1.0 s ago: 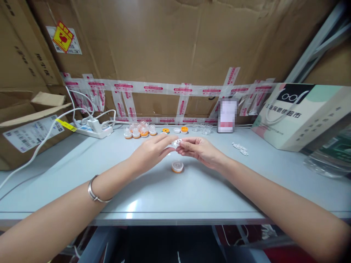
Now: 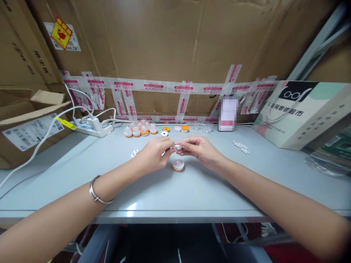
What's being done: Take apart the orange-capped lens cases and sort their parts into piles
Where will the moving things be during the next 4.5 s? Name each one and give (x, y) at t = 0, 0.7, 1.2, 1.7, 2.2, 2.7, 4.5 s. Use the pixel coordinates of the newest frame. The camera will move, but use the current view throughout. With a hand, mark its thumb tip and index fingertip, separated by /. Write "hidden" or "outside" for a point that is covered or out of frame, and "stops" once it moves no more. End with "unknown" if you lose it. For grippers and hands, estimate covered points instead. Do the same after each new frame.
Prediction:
white lens basket cover: hidden hidden hidden hidden (180, 147) (187, 140) hidden
left hand: (174, 150)/(171, 155) (175, 148)/(179, 144) (176, 150)/(181, 147) (178, 146)/(180, 143) (177, 149)/(178, 149) (175, 147)/(176, 145) (175, 147)/(175, 141)
right hand: (180, 144)/(177, 146) (179, 143)/(177, 144) (178, 142)/(177, 145) (181, 140)/(182, 145) (179, 143)/(179, 145) (187, 138)/(191, 139) (241, 137)/(253, 138)

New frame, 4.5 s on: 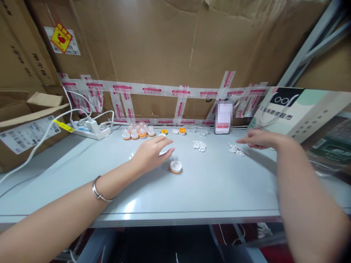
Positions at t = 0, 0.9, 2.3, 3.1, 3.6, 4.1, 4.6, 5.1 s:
white round cap liner: (175, 166) (177, 165) (184, 136) stops
left hand: (173, 149)/(173, 143) (178, 174)/(179, 160) (175, 172)/(175, 166) (178, 174)/(174, 162) (176, 168)/(174, 168) (172, 168)/(171, 169) (157, 151)/(158, 153) (166, 148)/(170, 150)
right hand: (235, 139)/(246, 141) (209, 144)/(209, 137) (182, 139)/(185, 130) (177, 171)/(176, 163) (176, 173)/(177, 167) (177, 172)/(179, 169) (180, 171)/(180, 168) (178, 172)/(178, 167)

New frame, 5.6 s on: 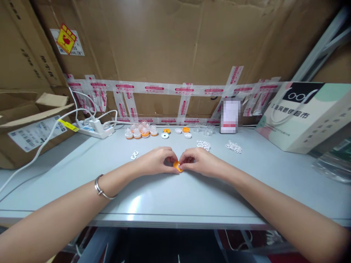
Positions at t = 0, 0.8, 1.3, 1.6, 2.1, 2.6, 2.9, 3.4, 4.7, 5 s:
orange lens case cap: (178, 167) (177, 167) (170, 171) (171, 170) (173, 165) (174, 164) (175, 166) (178, 165) (173, 161) (180, 138)
left hand: (181, 172)/(178, 165) (176, 171)/(176, 166) (169, 175)/(170, 169) (170, 175)/(171, 170) (173, 169)/(175, 164) (173, 163)/(174, 163) (174, 166)/(171, 167) (173, 165)/(169, 168) (131, 130)/(118, 133) (149, 139)/(144, 143)
right hand: (181, 168)/(181, 167) (182, 169)/(182, 170) (182, 153)/(178, 154) (176, 154)/(172, 157) (176, 172)/(173, 159) (174, 169)/(176, 166) (177, 170)/(177, 167) (181, 168)/(178, 167) (175, 167)/(174, 161) (179, 141)/(182, 140)

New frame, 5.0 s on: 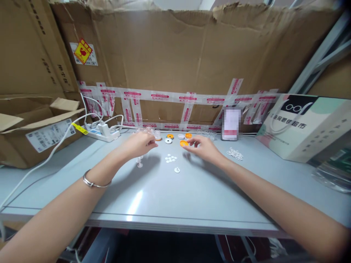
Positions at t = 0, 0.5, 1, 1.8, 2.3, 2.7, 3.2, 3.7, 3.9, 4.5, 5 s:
orange lens case cap: (184, 144) (173, 140) stops
small white disc: (177, 169) (177, 169) (177, 169) (138, 157) hidden hidden hidden hidden hidden hidden hidden
orange lens case cap with white liner: (134, 140) (134, 140) (134, 140) (134, 140) (134, 140) (134, 140) (176, 159) (183, 170) stops
clear lens case cup: hidden hidden hidden hidden (133, 135) (134, 134) (177, 155) (185, 164) (184, 164) (222, 135) (220, 140)
left hand: (156, 144)/(150, 147) (158, 147)/(154, 150) (173, 167)/(177, 164) (135, 154)/(137, 155) (131, 133)/(131, 132) (137, 140)/(130, 139) (180, 165)/(178, 161) (186, 176)/(181, 170) (187, 177)/(181, 172) (185, 177)/(184, 171) (186, 176)/(186, 171)
right hand: (183, 146)/(185, 145) (173, 143)/(177, 141) (172, 140)/(177, 139) (206, 142)/(205, 144) (204, 142)/(204, 146) (204, 142)/(203, 147) (198, 148)/(198, 151) (184, 176)/(187, 163) (182, 173)/(187, 166) (219, 133)/(222, 133) (217, 141)/(221, 138)

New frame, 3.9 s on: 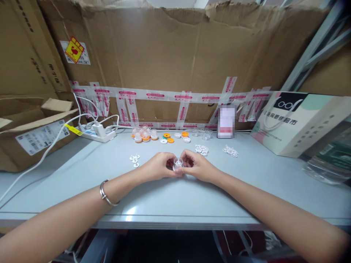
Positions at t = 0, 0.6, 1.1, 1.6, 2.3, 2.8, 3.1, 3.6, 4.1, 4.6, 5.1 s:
clear lens case cup: (178, 162) (216, 133) (215, 138) (211, 139) stops
white lens holder stem: (178, 163) (178, 164) (179, 163) (179, 164) (178, 161) (176, 160) (176, 160) (178, 153) (179, 151) (177, 151) (173, 142)
left hand: (182, 175)/(177, 170) (180, 175)/(180, 170) (181, 175)/(181, 170) (181, 175)/(181, 170) (184, 178)/(175, 165) (181, 171)/(174, 166) (179, 171)/(172, 166) (180, 173)/(173, 166) (180, 158)/(176, 151) (175, 155)/(180, 150) (171, 147)/(175, 141)
right hand: (177, 172)/(183, 165) (214, 132)/(217, 131) (213, 139)/(217, 136) (214, 134)/(217, 131) (177, 166)/(178, 163) (175, 163)/(176, 163) (177, 164)/(174, 163) (177, 156)/(176, 158) (178, 153)/(181, 156) (180, 150)/(178, 151) (175, 139)/(176, 145)

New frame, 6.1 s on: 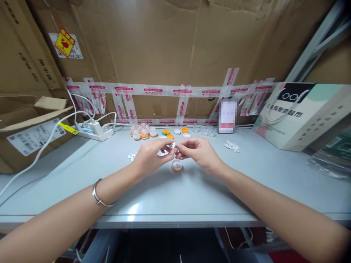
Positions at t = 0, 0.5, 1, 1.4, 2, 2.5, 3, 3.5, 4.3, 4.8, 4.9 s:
white lens holder stem: (173, 146) (175, 146) (175, 148) (172, 143) (173, 145) (178, 152) (179, 150) (177, 148) (173, 144) (208, 133) (219, 133)
white lens basket cover: hidden hidden (178, 149) (187, 137) (199, 142) hidden hidden hidden hidden hidden hidden
white lens basket cover: hidden hidden hidden hidden hidden hidden (181, 150) (180, 148) (198, 136) hidden hidden
left hand: (173, 149)/(176, 145) (175, 148)/(177, 145) (175, 153)/(180, 147) (173, 148)/(175, 143) (174, 148)/(171, 145) (175, 154)/(176, 154) (176, 153)/(179, 152) (175, 150)/(178, 145) (173, 149)/(175, 142) (178, 155)/(178, 145) (177, 155)/(178, 150)
right hand: (175, 147)/(176, 150) (177, 152)/(182, 151) (177, 153)/(179, 150) (189, 141)/(192, 141) (196, 136)/(197, 139) (180, 152)/(180, 156) (177, 146)/(179, 154) (178, 149)/(179, 153) (196, 134)/(198, 138) (207, 136)/(208, 136) (219, 133)/(220, 135)

